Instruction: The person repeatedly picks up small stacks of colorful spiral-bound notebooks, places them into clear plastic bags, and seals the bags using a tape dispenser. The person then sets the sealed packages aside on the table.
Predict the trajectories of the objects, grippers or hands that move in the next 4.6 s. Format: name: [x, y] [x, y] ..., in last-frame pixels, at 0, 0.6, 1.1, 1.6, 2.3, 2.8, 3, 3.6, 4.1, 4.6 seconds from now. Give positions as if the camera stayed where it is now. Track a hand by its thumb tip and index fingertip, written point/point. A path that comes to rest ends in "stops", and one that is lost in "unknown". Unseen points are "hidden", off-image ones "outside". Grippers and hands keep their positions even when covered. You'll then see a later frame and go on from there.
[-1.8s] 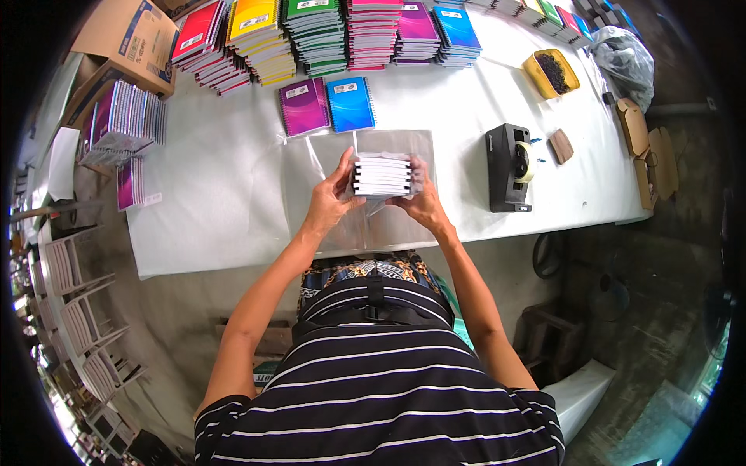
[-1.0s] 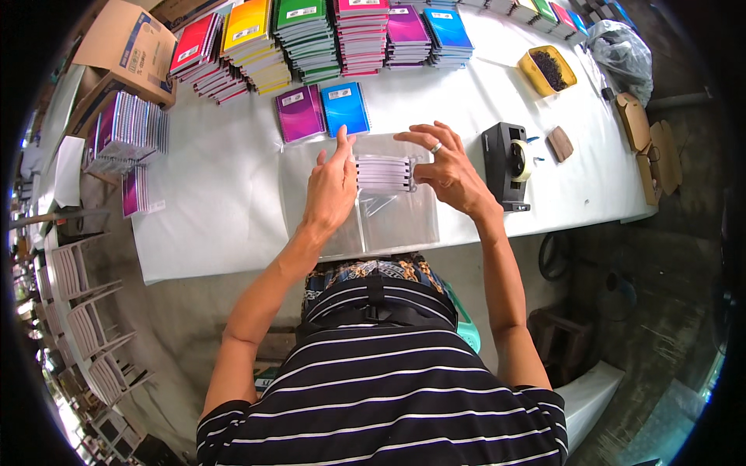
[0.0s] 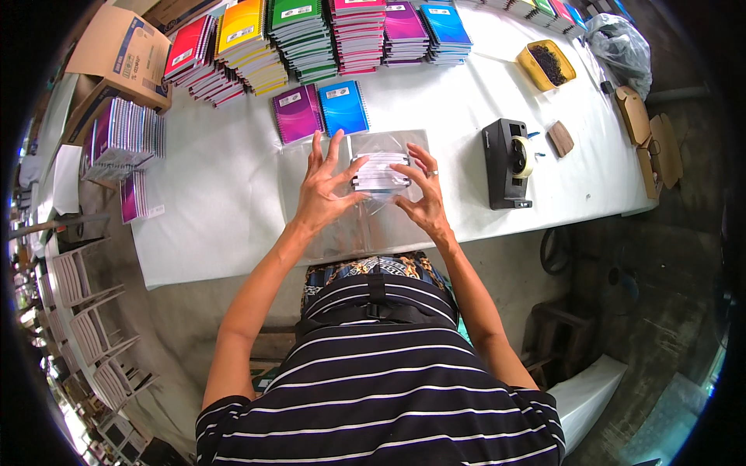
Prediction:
left hand: [364, 198]/[369, 167] [369, 195]/[371, 177] [370, 180]/[377, 161] [362, 203]/[371, 177] [371, 185]/[374, 171] [371, 163]/[377, 151] [368, 166]/[372, 165] [356, 191]/[380, 158] stops
right hand: [385, 204]/[391, 168] [384, 198]/[385, 175] [391, 178]/[392, 164] [391, 207]/[391, 174] [390, 180]/[391, 165] [392, 164]/[391, 156] [392, 165]/[389, 160] [443, 177]/[420, 162] [527, 194]/[521, 192] [502, 217]/[504, 219]

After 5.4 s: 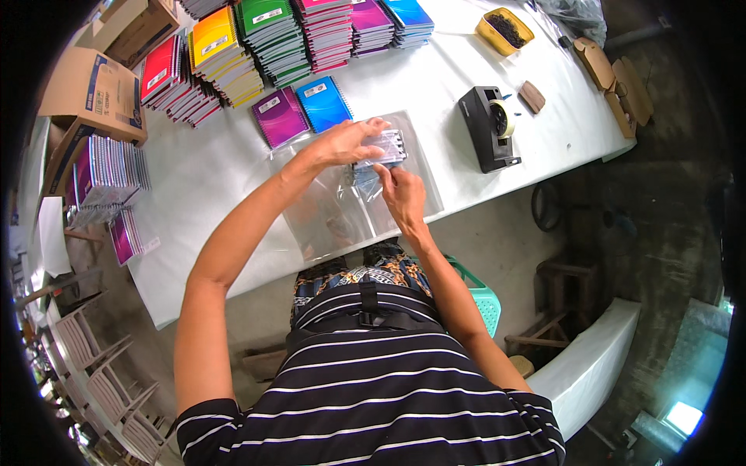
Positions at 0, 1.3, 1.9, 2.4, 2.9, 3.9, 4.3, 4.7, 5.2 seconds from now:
notebook bundle in clear plastic bag: [379, 153] [408, 152] [403, 152] [402, 152] [403, 152] [402, 151] [399, 147] [406, 153] [406, 149]
left hand: [382, 161]/[388, 123] [373, 128]/[371, 103] [376, 176]/[384, 153] [383, 184]/[391, 153] [392, 178]/[399, 149] [395, 161]/[395, 148] [391, 153]/[396, 140] [394, 171]/[404, 152] [400, 153]/[412, 114]
right hand: [374, 169]/[386, 183] [442, 157]/[447, 162] [417, 115]/[424, 111] [424, 183]/[420, 154] [414, 177]/[413, 150] [412, 157]/[411, 149] [412, 155]/[408, 144] [419, 161]/[414, 152] [412, 153]/[421, 133]

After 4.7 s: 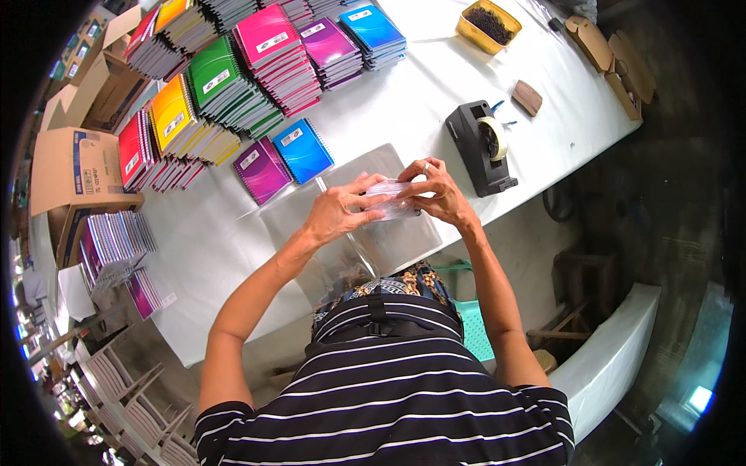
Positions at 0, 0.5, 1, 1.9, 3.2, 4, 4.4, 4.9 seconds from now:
notebook bundle in clear plastic bag: [389, 198] [387, 197] [388, 201] [391, 208] [391, 204] [397, 206] [402, 207] [397, 200]
left hand: [379, 220]/[387, 198] [382, 203]/[388, 161] [378, 196]/[386, 178] [380, 205]/[384, 193] [368, 227]/[386, 195] [377, 224]/[392, 194] [394, 231]/[399, 186] [388, 227]/[392, 159]
right hand: [405, 204]/[397, 196] [395, 200]/[403, 174] [394, 194]/[389, 179] [399, 200]/[389, 190] [513, 175]/[510, 177] [396, 217]/[397, 226] [405, 224]/[401, 229] [441, 214]/[443, 203]

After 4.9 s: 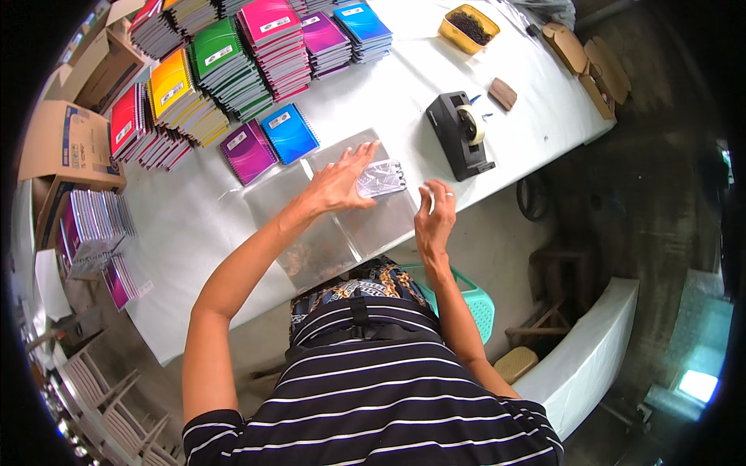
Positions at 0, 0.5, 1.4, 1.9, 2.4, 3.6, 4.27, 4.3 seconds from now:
notebook bundle in clear plastic bag: [380, 178] [387, 200] [110, 288] [122, 282] [110, 284] stops
purple spiral notebook: [323, 33] [323, 33] [323, 33] [323, 33] [323, 33] [253, 203] stops
left hand: [371, 206]/[375, 140] [377, 225]/[382, 167] [101, 316]/[110, 316] [115, 304]/[120, 307] [124, 290]/[118, 304] [239, 201]/[250, 189] [237, 194]/[248, 182] [238, 192]/[249, 180]
right hand: [423, 191]/[425, 182] [426, 170]/[408, 192] [105, 288]/[114, 258] [172, 278]/[176, 274] [334, 56]/[320, 38] [282, 159]/[267, 156] [302, 146]/[284, 156] [300, 145]/[283, 156]

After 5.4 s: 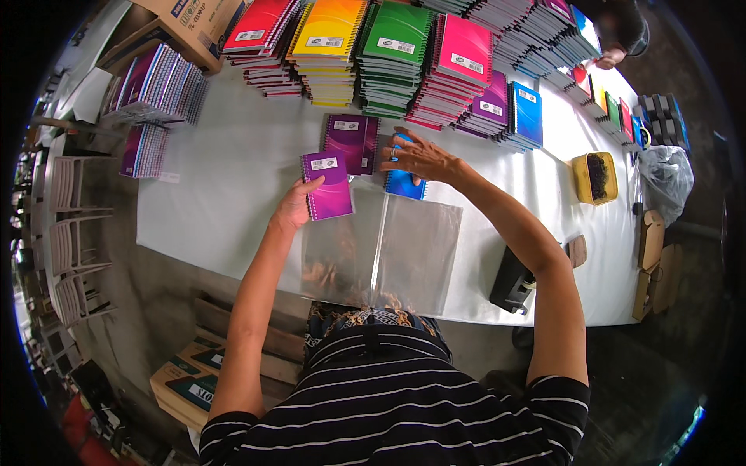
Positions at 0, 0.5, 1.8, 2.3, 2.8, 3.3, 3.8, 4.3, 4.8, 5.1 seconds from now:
purple spiral notebook: [328, 184] [332, 166] hidden hidden hidden hidden hidden hidden hidden hidden
blue spiral notebook: [407, 169] [347, 194] [366, 182] [386, 182] [400, 177] [394, 167] [373, 187] [348, 187] [317, 181] [298, 177]
purple spiral notebook: [352, 141] [352, 141] [353, 159] [373, 162] [383, 177] [372, 147] [339, 143] [323, 147] hidden hidden
pink spiral notebook: [465, 50] [465, 50] [465, 50] [465, 47] [467, 49] [466, 48] [369, 140] [350, 142] [339, 146] [323, 137]
green spiral notebook: [397, 33] [397, 33] [397, 33] [397, 33] [397, 33] [397, 33] [397, 33] [373, 61] [304, 151] [292, 137]
yellow spiral notebook: [329, 27] [329, 27] [329, 27] [329, 27] [329, 27] [329, 27] [329, 27] [329, 27] [333, 23] [296, 70]
left hand: [324, 177]/[333, 170] [326, 181]/[347, 171] [332, 143]/[356, 142] [362, 154]/[374, 145] [371, 179]/[378, 144] [362, 135]/[373, 128] [358, 136]/[368, 125] [308, 112]/[347, 115] [282, 134]/[314, 131] [258, 120]/[298, 112]
right hand: [412, 177]/[381, 167] [352, 180]/[369, 174] [465, 77]/[473, 53] [470, 80]/[464, 61] [473, 87]/[465, 65] [477, 91]/[464, 62] [380, 162]/[376, 126] [429, 65]/[411, 50] [341, 53]/[329, 36] [329, 97]/[305, 88]

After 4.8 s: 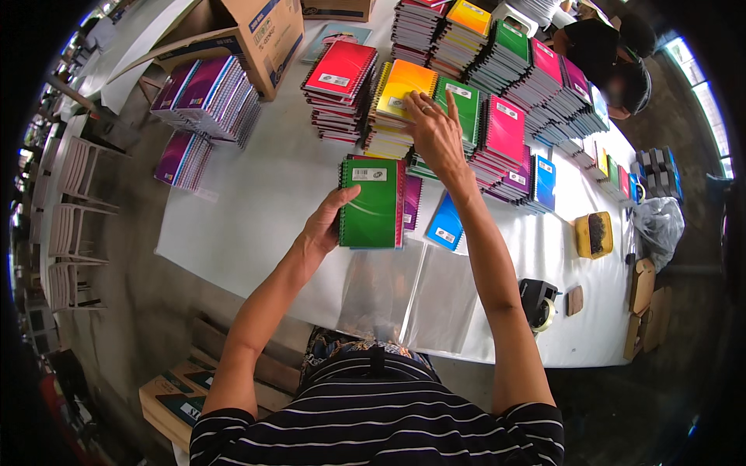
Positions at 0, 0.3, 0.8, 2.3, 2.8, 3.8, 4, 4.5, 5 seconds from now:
blue spiral notebook: [381, 231] [367, 226] hidden hidden hidden hidden hidden hidden hidden
pink spiral notebook: [400, 203] [384, 192] [358, 176] hidden hidden hidden hidden hidden hidden
green spiral notebook: [369, 203] [356, 187] [331, 216] hidden hidden hidden hidden hidden hidden
yellow spiral notebook: [407, 90] [382, 131] [332, 178] [418, 219] [449, 240] hidden hidden hidden hidden
red spiral notebook: [340, 69] [340, 69] [336, 71] [395, 202] [447, 234] hidden hidden hidden hidden
pink spiral notebook: [505, 129] [505, 129] [505, 129] [504, 131] [429, 225] [447, 236] [456, 238] [469, 291] [455, 274]
green spiral notebook: [458, 110] [458, 110] [458, 110] [458, 110] [458, 110] [416, 220] [425, 225] [432, 242] [438, 288]
blue spiral notebook: [544, 182] [544, 182] [544, 182] [544, 182] [544, 182] [544, 182] [546, 182] [452, 277] [440, 307]
left hand: [356, 185]/[375, 185] [333, 166]/[359, 164] [305, 159]/[332, 158] [372, 184]/[393, 186] [400, 190]/[422, 198] [391, 196]/[418, 204] [397, 197]/[428, 208] [419, 226]/[448, 241] [428, 316]/[427, 229]
right hand: [411, 119]/[403, 102] [406, 161]/[389, 150] [343, 101]/[333, 81] [492, 157]/[493, 140] [464, 195]/[451, 191] [546, 177]/[558, 176] [547, 191]/[554, 204] [460, 250]/[453, 214] [436, 308]/[459, 272]

